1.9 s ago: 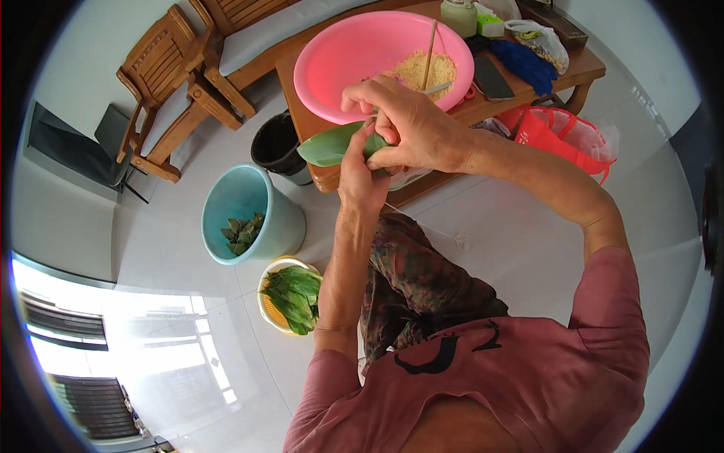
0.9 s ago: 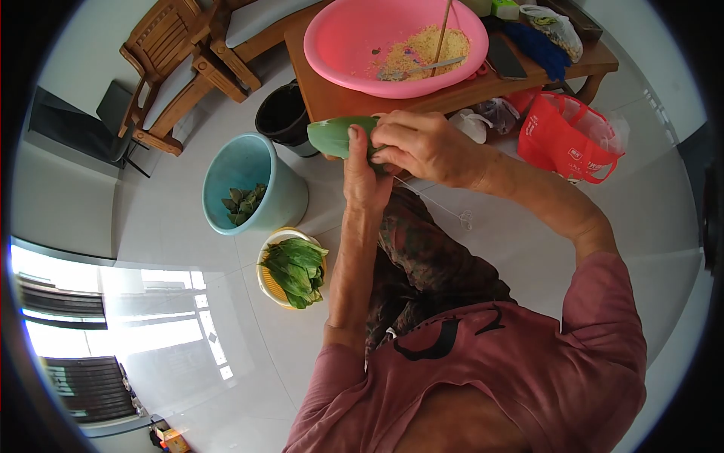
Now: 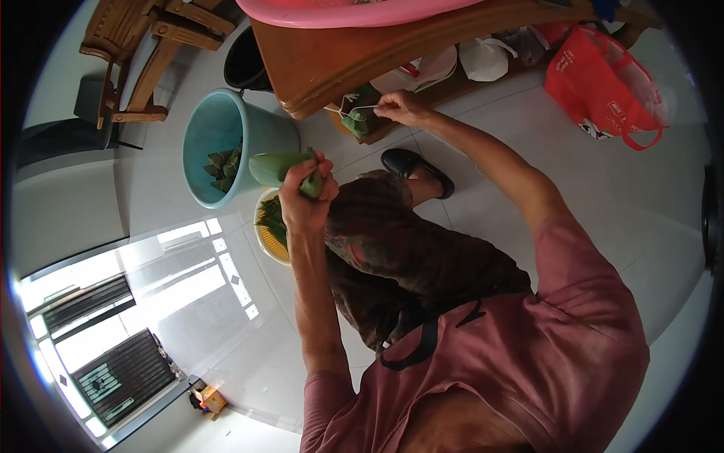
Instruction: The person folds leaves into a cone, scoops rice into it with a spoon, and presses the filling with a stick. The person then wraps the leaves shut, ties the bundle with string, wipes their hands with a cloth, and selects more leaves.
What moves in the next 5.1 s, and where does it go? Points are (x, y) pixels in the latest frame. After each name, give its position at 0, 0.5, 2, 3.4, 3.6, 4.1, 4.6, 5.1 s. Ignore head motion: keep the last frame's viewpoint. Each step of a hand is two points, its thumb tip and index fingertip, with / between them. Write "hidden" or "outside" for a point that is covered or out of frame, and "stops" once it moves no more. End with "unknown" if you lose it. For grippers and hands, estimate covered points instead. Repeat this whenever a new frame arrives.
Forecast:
green leaf-wrapped rice bundle with pointed leaf tip: (299, 172) (333, 147) (334, 145) (338, 154) (333, 155) (324, 155) (323, 148) (325, 142)
white string: (369, 108) (369, 145) (371, 141) (340, 128) (340, 130) (332, 127) (345, 122) (335, 133)
left hand: (308, 157)/(321, 150) (338, 131)/(343, 131) (322, 131)/(343, 130) (356, 142)/(346, 126) (349, 141)/(333, 123) (317, 138)/(326, 125) (318, 138)/(331, 131) (320, 134)/(332, 127)
right hand: (373, 112)/(378, 112) (377, 155)/(374, 152) (345, 123)/(348, 130) (340, 127)/(331, 111) (342, 126)/(332, 112) (336, 126)/(328, 110) (357, 112)/(349, 111) (358, 127)/(357, 126)

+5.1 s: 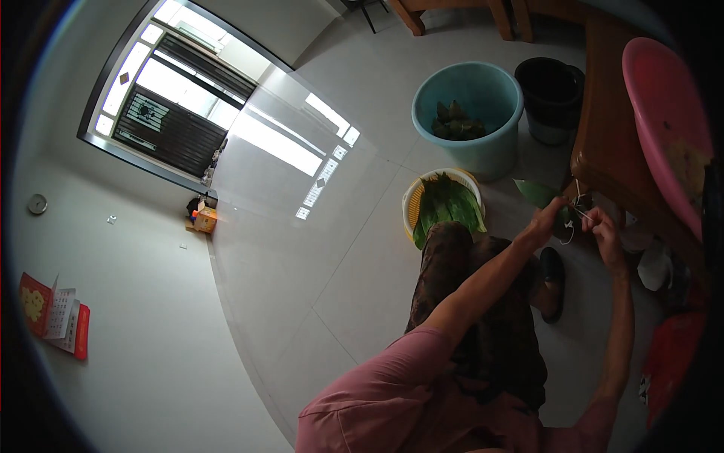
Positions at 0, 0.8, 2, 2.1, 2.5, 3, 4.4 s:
green leaf-wrapped rice bundle with pointed leaf tip: (557, 204) (556, 206) (557, 208) (557, 207) (559, 209) (562, 214) (565, 217)
white string: (579, 212) (624, 236) (584, 233) (580, 241) (570, 266) (567, 253) (558, 249)
left hand: (562, 197)/(569, 202) (567, 197)/(572, 197) (565, 195)/(567, 198) (566, 196)/(568, 198) (570, 199)/(574, 208) (571, 200)/(577, 212) (571, 198)/(581, 216)
right hand: (593, 226)/(594, 225) (665, 239)/(659, 233) (576, 231)/(573, 226) (573, 240)/(568, 247) (560, 252)/(564, 251) (551, 257)/(548, 268) (542, 256)/(544, 263)

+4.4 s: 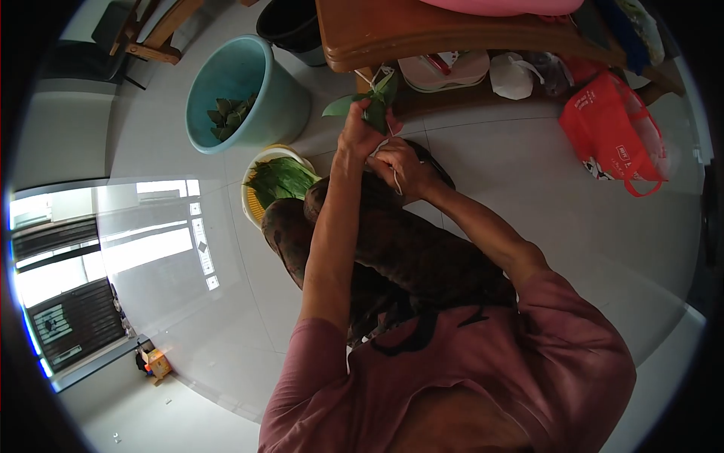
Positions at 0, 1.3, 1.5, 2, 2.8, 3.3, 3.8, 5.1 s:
green leaf-wrapped rice bundle with pointed leaf tip: (369, 111) (371, 107) (378, 102) (375, 104) (365, 109) (361, 110) (354, 95) hidden
white string: (382, 145) (394, 139) (395, 144) (382, 171) (392, 150) (396, 171) (436, 126) hidden
left hand: (361, 91)/(386, 97) (367, 98)/(385, 96) (372, 100)/(383, 100) (374, 93)/(384, 98) (365, 91)/(377, 94) (364, 93)/(375, 99) (371, 100)/(362, 100) (381, 108)/(371, 93)
right hand: (372, 164)/(380, 168) (376, 153)/(387, 171) (377, 149)/(386, 170) (367, 173)/(379, 179) (372, 167)/(386, 181) (373, 170)/(383, 177) (430, 112)/(431, 116) (332, 96)/(331, 94)

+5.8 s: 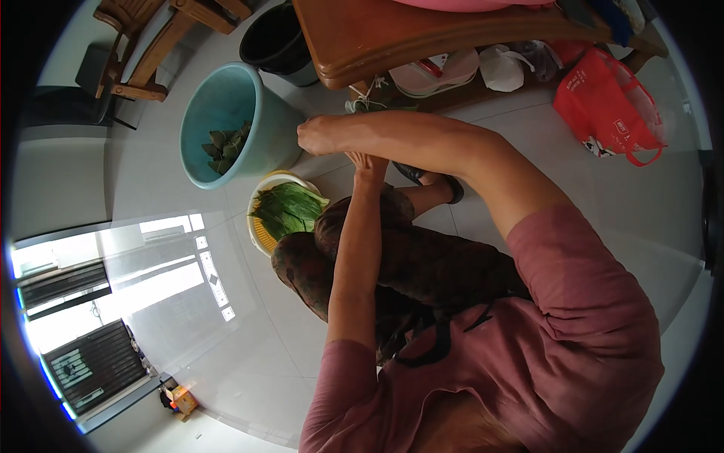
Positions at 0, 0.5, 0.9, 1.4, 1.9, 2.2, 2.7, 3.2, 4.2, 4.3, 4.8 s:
white string: (354, 106) (378, 97) (374, 97) (369, 97) (378, 102) (380, 100) (393, 117) (445, 140) (418, 137) stops
left hand: (380, 122)/(366, 115) (359, 112)/(368, 115) (361, 115)/(372, 113) (364, 111)/(370, 111) (359, 112)/(376, 109) (358, 112)/(377, 107) (357, 110)/(373, 112) (353, 112)/(365, 110) (365, 112)/(362, 108) (363, 111)/(362, 108) (358, 111)/(368, 111)
right hand: (320, 146)/(311, 146) (388, 121)/(384, 111) (385, 126)/(380, 109) (387, 122)/(381, 109) (389, 123)/(384, 117) (387, 117)/(387, 115) (402, 121)/(405, 132) (486, 159)/(489, 176) (366, 105)/(377, 78) (377, 103)/(376, 80) (391, 102)/(384, 88)

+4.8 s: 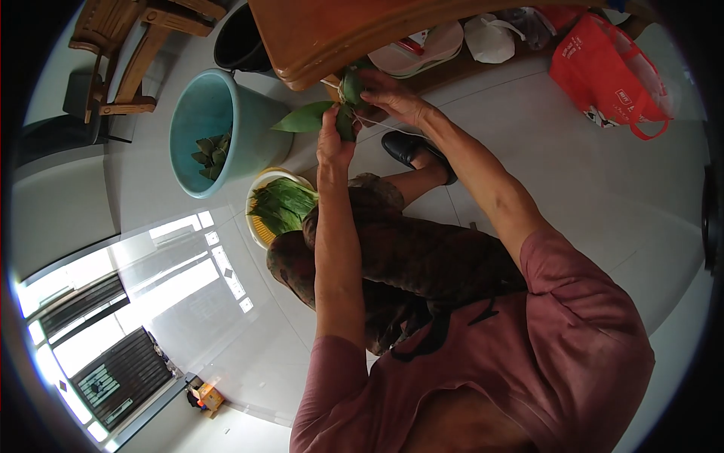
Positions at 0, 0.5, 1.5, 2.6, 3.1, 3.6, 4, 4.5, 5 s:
green leaf-wrapped rice bundle with pointed leaf tip: (337, 120) (342, 120) (344, 120) (361, 112) stops
white string: (382, 126) (381, 153) (425, 164) (488, 176) stops
red tote bag: (609, 75) (609, 75) (609, 75) (609, 75) (609, 75) (609, 75) (609, 75) (609, 75) (621, 83)
left hand: (332, 106)/(343, 103) (333, 107)/(344, 104) (339, 107)/(345, 109) (297, 260)/(290, 255) (329, 218)/(314, 212) (356, 209)/(338, 199) (366, 240)/(343, 225) (353, 246)/(330, 235) (316, 196)/(294, 183)
right hand: (364, 93)/(357, 77) (397, 177)/(395, 173) (397, 166)/(396, 176) unknown

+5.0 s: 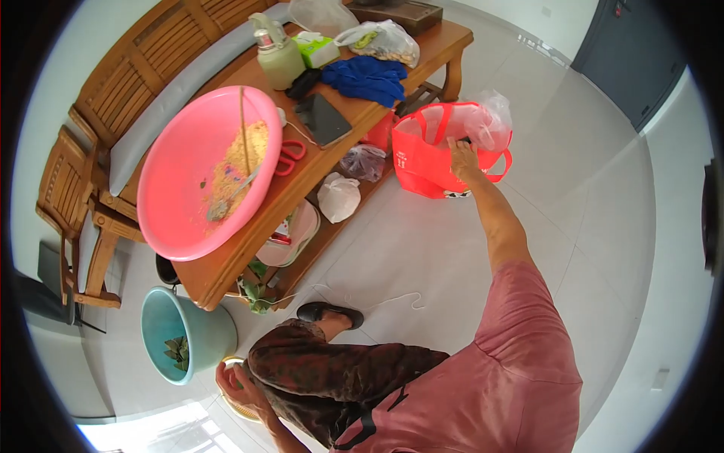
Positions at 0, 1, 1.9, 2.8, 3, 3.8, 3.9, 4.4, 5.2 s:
red tote bag: (448, 151) (439, 205) stops
pink plastic basin of rice: (209, 172) (209, 172) (209, 172) (190, 184) (176, 210) (174, 215) stops
off-white cloth: hidden hidden hidden hidden hidden (167, 130) (185, 122) outside hidden
left hand: (235, 368)/(223, 364) (324, 337)/(314, 323) (186, 418)/(160, 400) unknown
right hand: (453, 152)/(448, 142) (444, 233)/(440, 212) (260, 432)/(235, 413) (210, 236)/(218, 219) (196, 258)/(205, 236) (220, 136)/(218, 123) (231, 107)/(230, 94) outside (209, 441)/(201, 431)

